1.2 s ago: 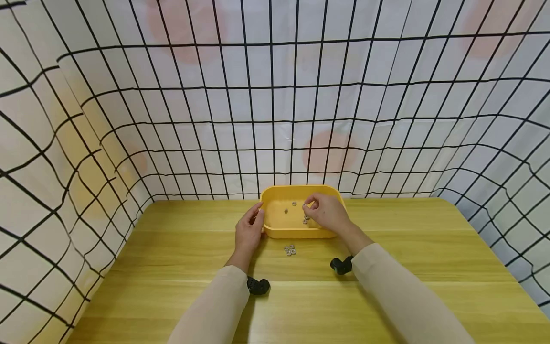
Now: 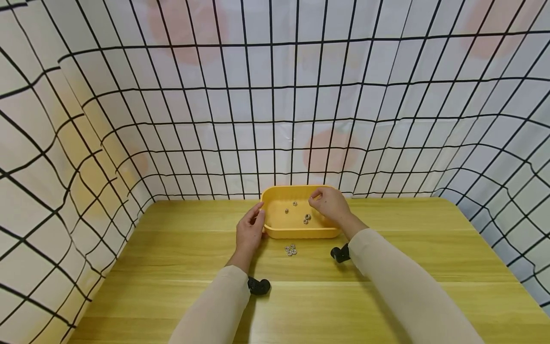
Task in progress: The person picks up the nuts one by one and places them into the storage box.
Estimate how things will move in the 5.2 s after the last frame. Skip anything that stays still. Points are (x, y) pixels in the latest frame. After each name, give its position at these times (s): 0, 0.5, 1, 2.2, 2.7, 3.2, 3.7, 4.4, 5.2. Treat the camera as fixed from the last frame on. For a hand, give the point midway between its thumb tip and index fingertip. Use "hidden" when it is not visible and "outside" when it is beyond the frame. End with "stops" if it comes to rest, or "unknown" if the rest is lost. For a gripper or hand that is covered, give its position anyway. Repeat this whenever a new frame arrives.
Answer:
small silver nut: (294, 252) (294, 252) (294, 252) (294, 252) (294, 253) (293, 253) (290, 251) (294, 219) (286, 212)
right hand: (314, 200) (313, 194) (302, 214) (297, 250) (297, 254) (297, 256) (292, 254) (298, 221) (290, 212)

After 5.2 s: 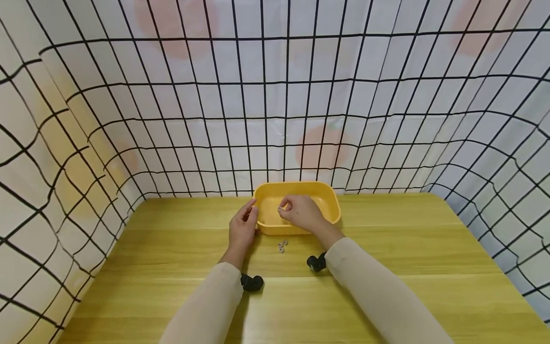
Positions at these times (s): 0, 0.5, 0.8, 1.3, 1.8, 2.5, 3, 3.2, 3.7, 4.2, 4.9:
right hand: (283, 209) (281, 207) (282, 203) (290, 202) (289, 215) (285, 241) (287, 252) (286, 252) (284, 253) (285, 254) (288, 258)

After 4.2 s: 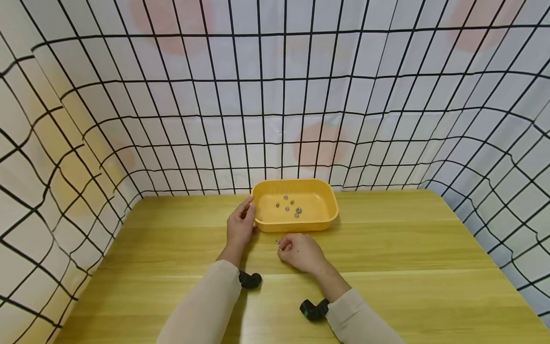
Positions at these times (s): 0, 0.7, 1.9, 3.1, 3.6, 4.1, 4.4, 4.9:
small silver nut: (279, 247) (281, 251) (300, 227) (310, 198) (305, 197) (295, 201) stops
right hand: (283, 252) (286, 255) (302, 231) (313, 199) (310, 195) (305, 194) (296, 210) (287, 243)

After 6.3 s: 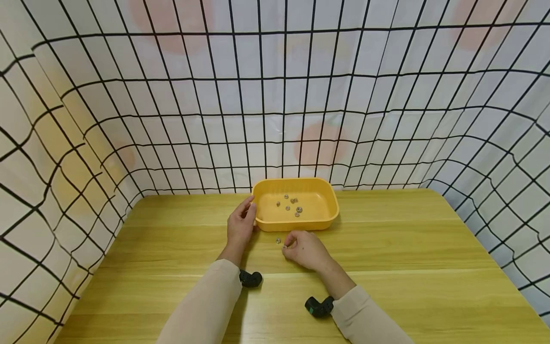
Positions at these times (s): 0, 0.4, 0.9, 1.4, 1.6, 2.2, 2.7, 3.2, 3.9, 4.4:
small silver nut: (284, 247) (284, 247) (284, 239) (287, 215) (283, 209) (276, 207) stops
right hand: (287, 248) (288, 251) (287, 243) (289, 218) (287, 212) (279, 209) (276, 207) (274, 201) (278, 230) (281, 242)

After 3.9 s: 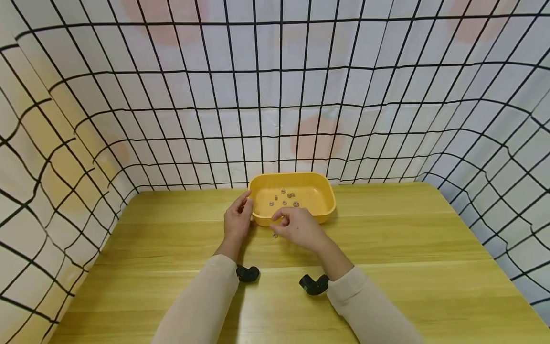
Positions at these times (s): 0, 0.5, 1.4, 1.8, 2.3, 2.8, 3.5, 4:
small silver nut: (275, 235) (275, 236) (274, 239) (275, 238) (289, 217) (288, 201) (275, 205) (277, 209)
right hand: (275, 225) (278, 237) (277, 241) (277, 240) (291, 221) (292, 203) (278, 207) (284, 196)

